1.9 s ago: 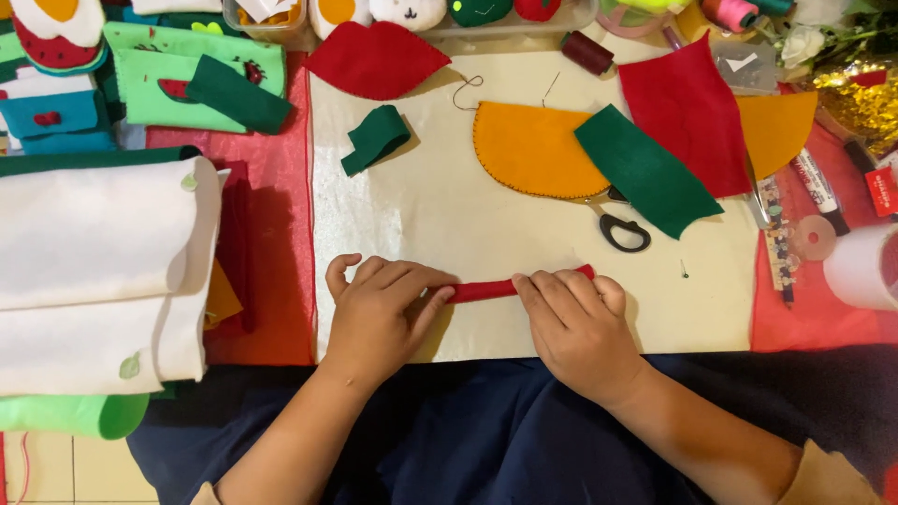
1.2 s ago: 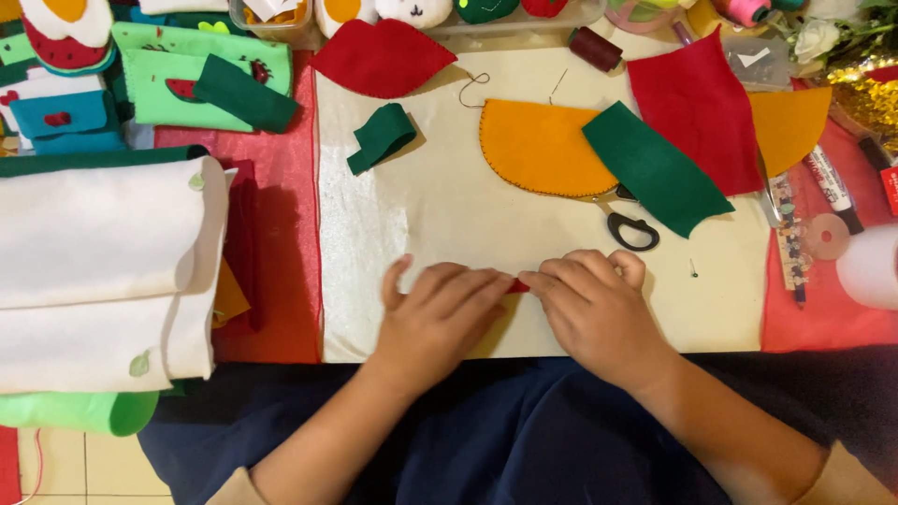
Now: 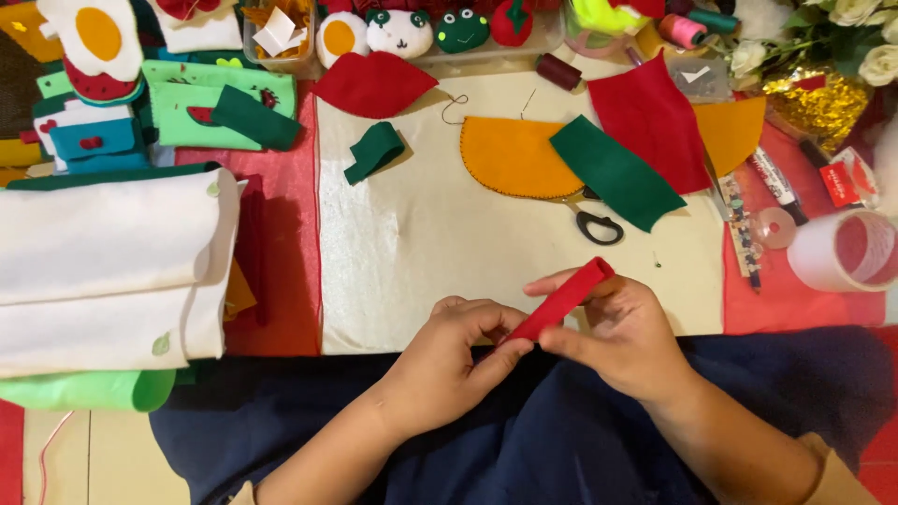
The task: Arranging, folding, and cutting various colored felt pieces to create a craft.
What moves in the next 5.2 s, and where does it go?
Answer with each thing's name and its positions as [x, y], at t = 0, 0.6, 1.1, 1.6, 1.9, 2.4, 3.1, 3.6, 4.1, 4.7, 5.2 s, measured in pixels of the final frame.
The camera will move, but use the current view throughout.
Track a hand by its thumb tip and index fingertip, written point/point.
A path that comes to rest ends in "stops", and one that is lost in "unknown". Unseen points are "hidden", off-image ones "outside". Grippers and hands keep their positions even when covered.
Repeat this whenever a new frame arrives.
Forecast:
red felt strip: [550, 309] [586, 387] [594, 490] [574, 447] [550, 355] [546, 294] [551, 308] [551, 311] [554, 318] [543, 324] [555, 351]
left hand: [523, 351]/[521, 350] [550, 476]/[603, 454] outside outside/[606, 487] [550, 413]/[569, 360] [523, 354]/[556, 324] [529, 361]/[562, 332] [534, 367]/[564, 340] [542, 374]/[568, 345] [542, 387]/[557, 351] [537, 418]/[559, 376]
right hand: [545, 346]/[545, 305] [587, 376]/[572, 358] [602, 443]/[608, 442] [606, 384]/[594, 378] [607, 291]/[616, 268] [561, 286]/[578, 272] [565, 295]/[582, 286] [560, 300]/[579, 271] [571, 294]/[589, 276] [563, 326]/[593, 285] [585, 305]/[553, 245]

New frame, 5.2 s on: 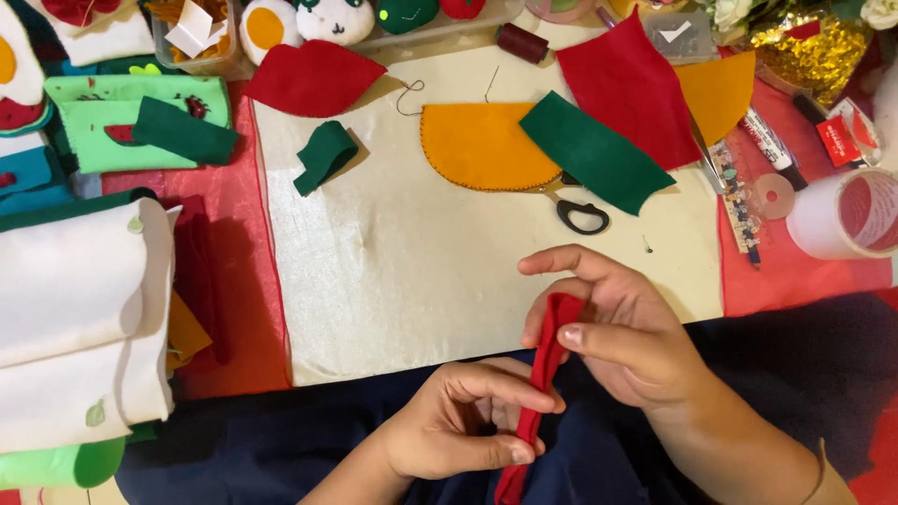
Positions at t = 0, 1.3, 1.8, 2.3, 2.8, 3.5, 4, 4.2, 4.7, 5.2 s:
red felt strip: [540, 386] [547, 392] [547, 396] [539, 378] [538, 375] [533, 352] [536, 347] [535, 349] [537, 355] [522, 330]
left hand: [528, 460]/[548, 412] [530, 457]/[558, 411] [526, 454]/[562, 414] [521, 429]/[555, 393] [522, 430]/[549, 391] [520, 406]/[543, 374] [524, 404]/[547, 377] [518, 395]/[546, 379] [519, 398]/[551, 381] [514, 388]/[534, 360]
right hand: [567, 333]/[528, 266] [578, 327]/[551, 329] [595, 347]/[576, 358] [579, 320]/[567, 332] [556, 341]/[573, 336] [550, 326]/[549, 302] [563, 316]/[563, 308] [565, 335]/[568, 314] [558, 350]/[564, 328] [548, 255]/[547, 257]

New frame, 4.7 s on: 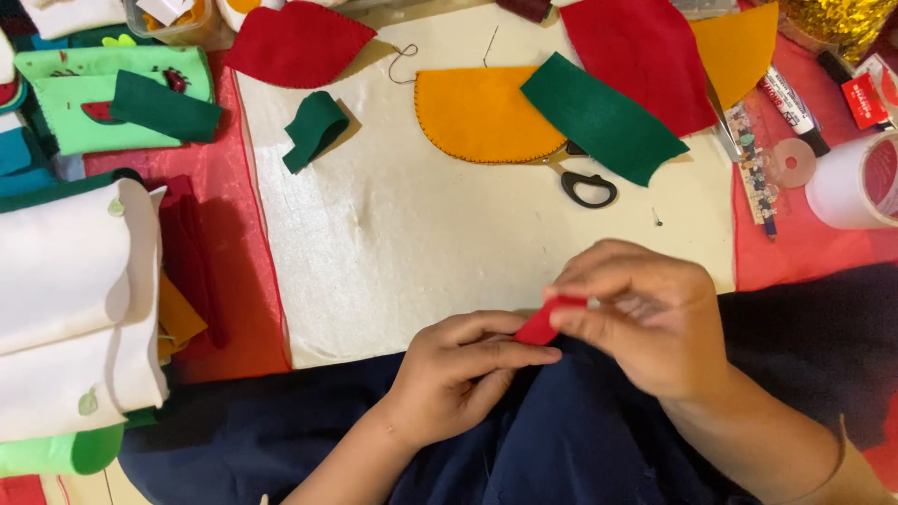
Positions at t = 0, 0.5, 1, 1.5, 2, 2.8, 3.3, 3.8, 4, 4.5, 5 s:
red felt strip: [536, 331] [521, 304] [512, 281] [490, 263] [491, 264] [490, 266] [478, 266] [473, 254] [463, 254] [411, 269] [472, 262]
left hand: [517, 374]/[550, 358] [512, 364]/[533, 335] [501, 354]/[514, 307] [452, 298]/[459, 266] [429, 299]/[450, 276] [437, 322]/[454, 306] [427, 288]/[397, 326] [420, 277]/[405, 265] [406, 274]/[392, 257] [337, 244]/[321, 264] [398, 266]/[405, 257]
right hand: [558, 325]/[564, 303] [549, 225]/[548, 227] [551, 207]/[557, 208] [564, 214]/[572, 220] [564, 217]/[575, 223] [570, 212]/[578, 220] [556, 227]/[563, 230] [563, 215]/[569, 221] [549, 225]/[558, 225] [502, 293]/[483, 303] [548, 258]/[537, 253]

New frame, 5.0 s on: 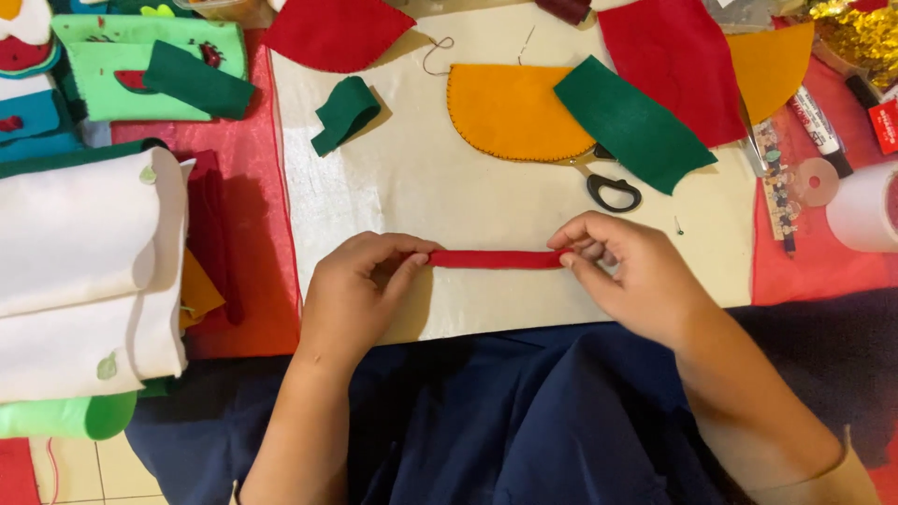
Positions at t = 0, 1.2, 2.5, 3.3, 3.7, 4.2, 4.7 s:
left hand: [422, 258]/[430, 249] [457, 295]/[475, 239] [493, 329]/[470, 252] [492, 330]/[471, 250] [491, 329]/[479, 247] [453, 271]/[459, 236] [449, 254]/[465, 244]
right hand: [570, 261]/[560, 254] [541, 270]/[514, 247] [532, 300]/[513, 247] [534, 298]/[513, 244] [533, 297]/[513, 242] [543, 271]/[515, 241] [539, 248]/[516, 247]

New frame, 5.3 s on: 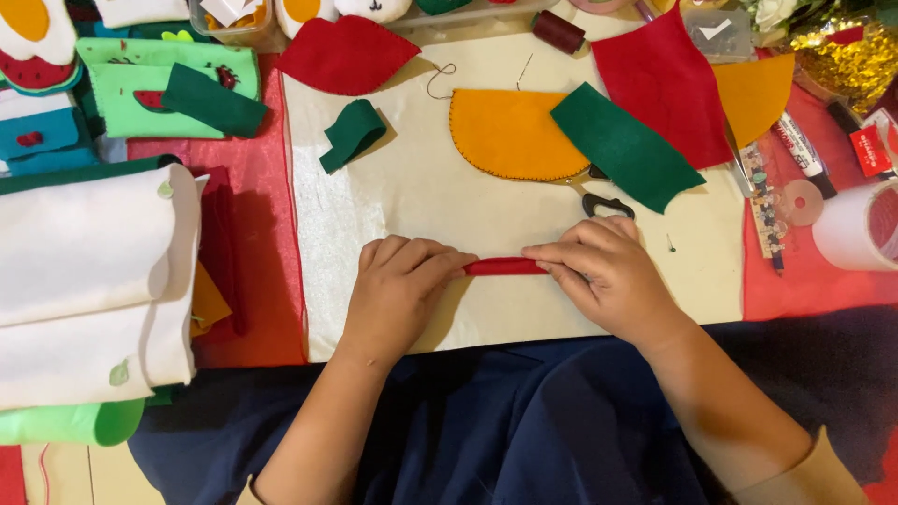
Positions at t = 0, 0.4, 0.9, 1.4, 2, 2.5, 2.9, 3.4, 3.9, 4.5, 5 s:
red felt strip: [498, 265] [500, 262] [494, 262] [508, 273] [517, 265] [443, 239] [445, 241] [448, 238] [441, 239] [447, 244] [448, 246]
stitched yellow felt semicircle: [519, 135] [519, 135] [519, 135] [497, 139] [435, 245] stops
left hand: [464, 268]/[468, 258] [456, 267]/[458, 257] [448, 268]/[448, 257] [440, 206]/[465, 164] [445, 330]/[422, 243] [395, 250]/[396, 237] [403, 253]/[409, 237] [397, 247]/[401, 229] [393, 252]/[392, 228] [384, 256]/[390, 247] [386, 246]/[398, 242]
right hand: [542, 258]/[528, 253] [539, 265]/[533, 260] [541, 266]/[539, 270] [564, 266]/[554, 264] [576, 260]/[571, 254] [498, 232]/[489, 224] stops

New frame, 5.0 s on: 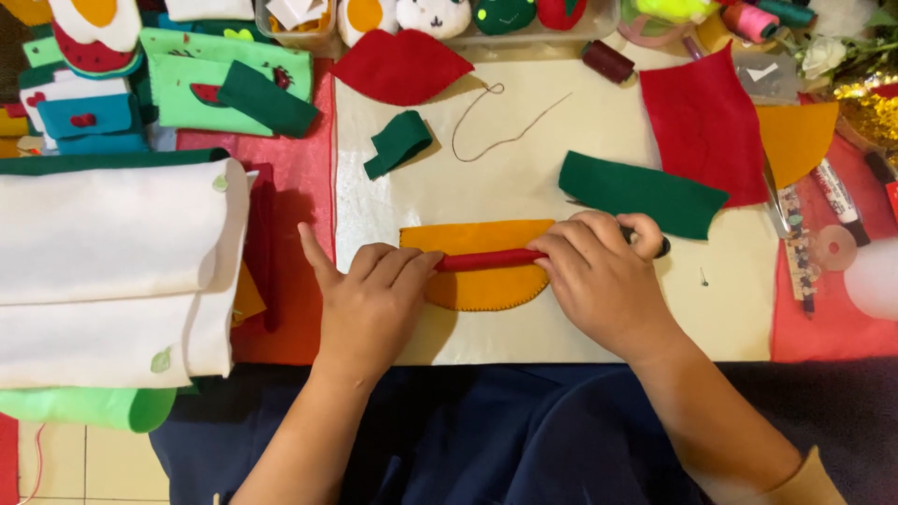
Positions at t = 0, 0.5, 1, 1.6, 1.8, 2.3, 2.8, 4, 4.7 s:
brown wooden pencil: hidden hidden hidden hidden hidden hidden hidden [606, 227] [627, 249]
left hand: [422, 256]/[434, 252] [427, 261]/[421, 218] [418, 254]/[426, 230] [439, 275]/[442, 255] [441, 276]/[447, 254] [449, 264]/[453, 256] [461, 291]/[459, 262] [472, 307]/[482, 275] [506, 376]/[480, 296]
right hand: [537, 251]/[533, 241] [530, 241]/[530, 232] [535, 245]/[533, 232] [542, 259]/[540, 244] [553, 264]/[548, 233] [535, 262]/[538, 255] [531, 275]/[534, 262] [590, 280]/[586, 262] [505, 368]/[498, 296]

